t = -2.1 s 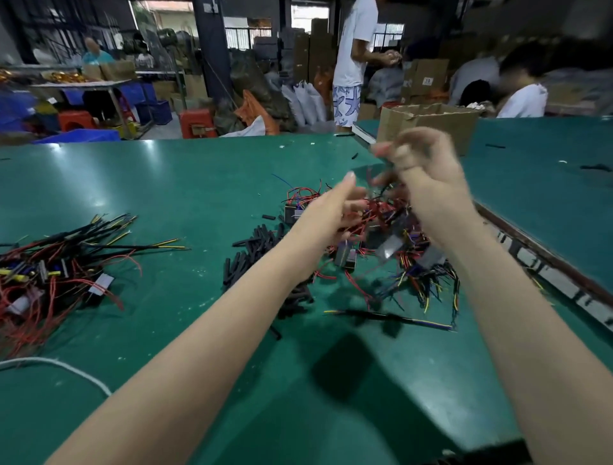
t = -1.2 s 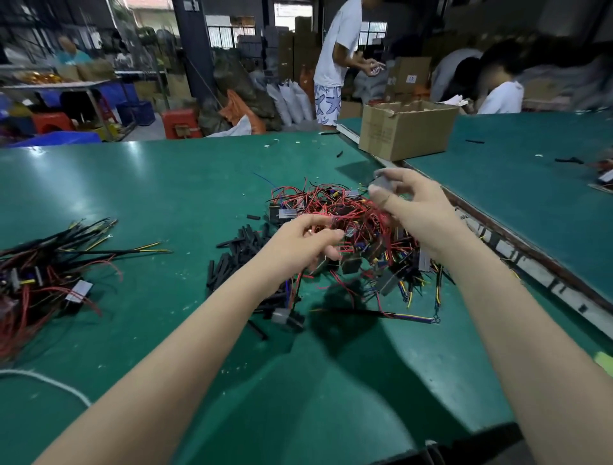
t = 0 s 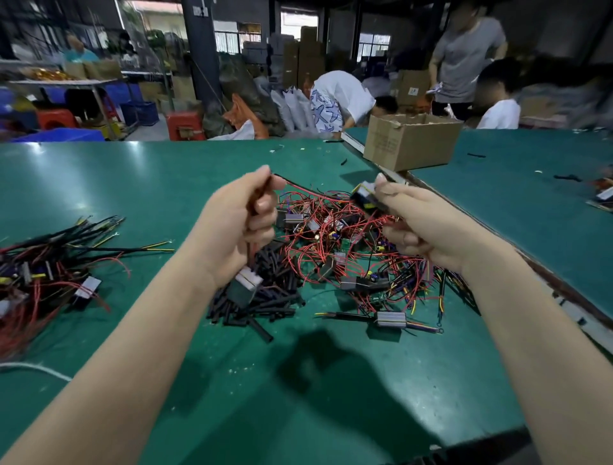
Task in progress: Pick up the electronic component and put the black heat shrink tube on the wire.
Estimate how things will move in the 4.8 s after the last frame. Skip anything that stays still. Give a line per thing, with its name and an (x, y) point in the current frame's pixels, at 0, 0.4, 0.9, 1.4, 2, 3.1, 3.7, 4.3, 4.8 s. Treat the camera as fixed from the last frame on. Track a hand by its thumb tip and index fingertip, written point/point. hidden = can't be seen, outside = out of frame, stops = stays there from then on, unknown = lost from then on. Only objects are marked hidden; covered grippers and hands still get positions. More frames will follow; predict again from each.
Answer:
dark grey electronic module with wires: (243, 287) (209, 321) (238, 379) (244, 390) (241, 366) (229, 387) (228, 390) (243, 400) (232, 397)
circuit module with yellow capacitor and red wires: (367, 197) (336, 225) (235, 324) (243, 351) (242, 336) (242, 366) (241, 370) (260, 379) (251, 389)
left hand: (270, 169)/(280, 185) (228, 187)/(238, 210) (226, 272)/(255, 267) (244, 282)/(245, 286) (180, 276)/(185, 282) (256, 294)/(264, 303) (256, 302)/(258, 312) (256, 303)/(274, 312) (266, 306)/(287, 314)
right hand: (372, 176)/(362, 192) (324, 231)/(320, 239) (280, 286)/(279, 281) (242, 267)/(237, 271) (293, 271)/(290, 278) (270, 278)/(262, 283) (257, 294)/(264, 299) (277, 287)/(282, 296) (260, 291)/(254, 294)

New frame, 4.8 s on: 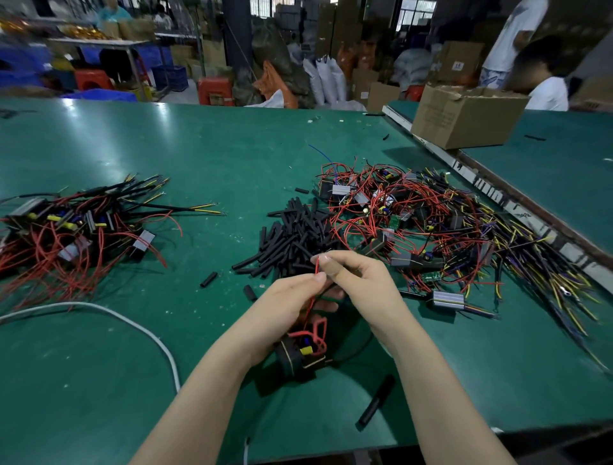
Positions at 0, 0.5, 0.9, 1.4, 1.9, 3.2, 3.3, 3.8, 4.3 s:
dark grey electronic module with wires: (289, 357) (285, 359) (296, 355) (285, 361) (275, 365) (275, 345) (275, 343) (265, 366) (263, 382)
circuit module with yellow capacitor and red wires: (308, 351) (305, 353) (313, 349) (304, 354) (299, 363) (284, 342) (283, 340) (289, 348) (291, 365)
left hand: (324, 272)/(345, 282) (324, 270)/(348, 287) (336, 276)/(346, 284) (319, 270)/(325, 289) (316, 273)/(296, 278) (323, 268)/(319, 286) (323, 263)/(327, 279) unknown
right hand: (319, 257)/(313, 259) (324, 251)/(309, 251) (329, 249)/(326, 256) (328, 255)/(306, 254) (329, 257)/(323, 244) (337, 275)/(354, 279) (331, 270)/(341, 281) (333, 248)/(319, 233) (330, 250)/(327, 246)

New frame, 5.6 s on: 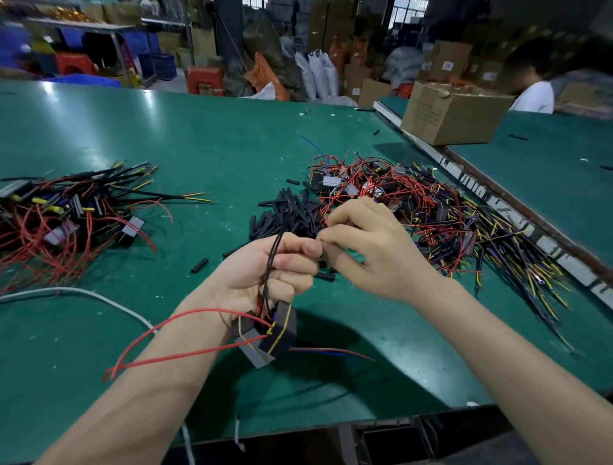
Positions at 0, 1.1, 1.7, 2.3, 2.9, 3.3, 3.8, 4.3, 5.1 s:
dark grey electronic module with wires: (252, 343) (243, 328) hidden hidden hidden hidden (276, 357) (270, 336) hidden
circuit module with yellow capacitor and red wires: (279, 330) (259, 321) (269, 335) (276, 339) (284, 335) (292, 329) (289, 345) (285, 325) (287, 335)
black heat shrink tube: hidden hidden (324, 193) (285, 189) (309, 231) (306, 258) (296, 274) (285, 291) hidden
left hand: (324, 263)/(319, 263) (268, 235)/(283, 237) (280, 269)/(294, 287) (287, 273)/(307, 283) (292, 265)/(308, 275) (321, 268)/(310, 264) (299, 264)/(307, 257) (282, 257)/(297, 264) (275, 271)/(297, 258)
right hand: (322, 235)/(320, 237) (342, 257)/(334, 234) (320, 192)/(330, 180) (285, 197)/(281, 182) (317, 212)/(322, 206) (311, 244)/(317, 221) (292, 297)/(292, 278) (326, 262)/(323, 258) (338, 276)/(320, 282)

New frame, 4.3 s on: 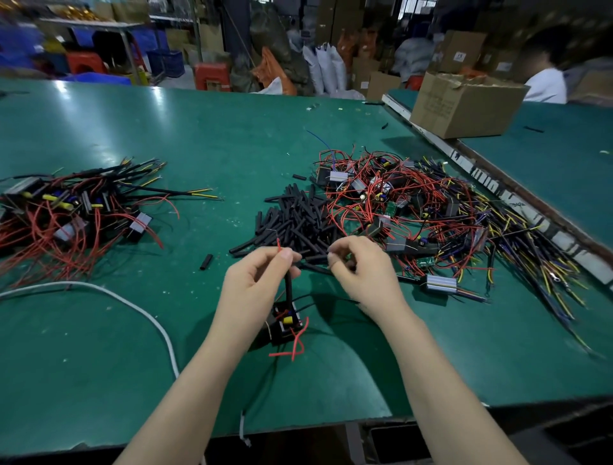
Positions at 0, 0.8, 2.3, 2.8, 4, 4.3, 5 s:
circuit module with yellow capacitor and red wires: (288, 320) (290, 330) (293, 330) (293, 331) (300, 332) stops
black heat shrink tube: hidden hidden (367, 243) (360, 247) (327, 254) hidden hidden
left hand: (285, 252)/(300, 259) (279, 265)/(300, 252) (301, 269)/(298, 275) (299, 268)/(297, 275) (293, 254)/(307, 259) (287, 251)/(308, 261) (312, 267)/(314, 268)
right hand: (331, 257)/(327, 253) (343, 271)/(325, 277) (363, 240)/(378, 223) (355, 243)/(369, 234) (318, 251)/(344, 212) (292, 282)/(320, 219) (364, 267)/(363, 237)

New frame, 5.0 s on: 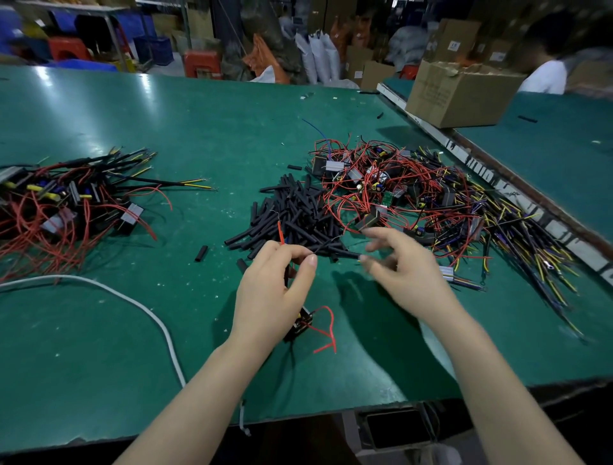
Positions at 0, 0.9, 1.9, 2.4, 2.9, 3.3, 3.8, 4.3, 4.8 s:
dark grey electronic module with wires: hidden hidden (261, 315) (264, 315) (268, 321) (265, 324) (264, 324) (255, 336) (263, 324)
circuit module with yellow capacitor and red wires: (300, 323) (297, 327) (287, 320) (289, 321) (290, 324) (287, 326) (287, 326) (279, 339) (285, 329)
black heat shrink tube: (287, 276) (288, 273) (282, 274) (282, 289) (283, 293) (281, 296) (280, 297) (281, 294) (282, 292)
black heat shrink tube: hidden hidden (298, 289) (303, 289) (305, 291) (303, 293) (303, 293) (293, 303) (299, 296)
black cable with yellow and purple leads: hidden (384, 187) (345, 258) (359, 262) (331, 232) (325, 239) (323, 234) (316, 241) (311, 241)
left hand: (310, 257)/(312, 258) (314, 259)/(316, 238) (299, 212)/(299, 216) (311, 219)/(316, 218) (312, 230)/(315, 234) (309, 235)/(313, 237) (316, 231)/(317, 235) (311, 251)/(314, 274) (319, 250)/(320, 259)
right hand: (362, 256)/(361, 226) (379, 196)/(379, 183) (309, 222)/(307, 203) (320, 212)/(310, 216) (328, 218)/(329, 213) (331, 236)/(308, 225) (328, 223)/(324, 226) (320, 237)/(308, 232) (311, 245)/(302, 240)

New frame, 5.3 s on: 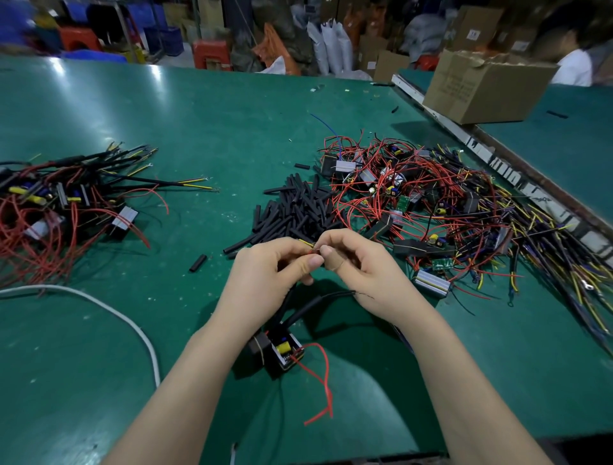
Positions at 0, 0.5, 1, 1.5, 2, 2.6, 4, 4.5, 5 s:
dark grey electronic module with wires: (261, 345) (255, 344) (251, 345) (256, 345) (261, 350) (262, 341) (267, 331) (265, 342) (273, 344)
circuit module with yellow capacitor and red wires: (285, 349) (283, 351) (280, 356) (281, 351) (281, 346) (287, 343) (290, 330) (286, 333) (291, 339)
black heat shrink tube: (281, 310) hidden hidden hidden hidden (285, 288) hidden hidden hidden
black heat shrink tube: (302, 311) (300, 312) (299, 318) (300, 314) (300, 310) (308, 310) (307, 288) (307, 285) (316, 285)
black cable with yellow and purple leads: (316, 247) (319, 246) (317, 250) (318, 245) (318, 250) (318, 244) (319, 239) (316, 244) (346, 250)
left hand: (323, 256)/(323, 259) (318, 263)/(327, 258) (313, 256)/(322, 270) (312, 250)/(322, 260) (310, 249)/(311, 252) (300, 238)/(308, 246) (315, 239)/(319, 238) (307, 244)/(302, 245) (313, 247)/(309, 247)
right hand: (320, 247)/(313, 253) (325, 246)/(317, 252) (325, 250)/(316, 254) (329, 247)/(318, 249) (322, 246)/(314, 250) (322, 239)/(316, 233) (334, 240)/(310, 225) (325, 246)/(314, 238) (339, 253)/(323, 226)

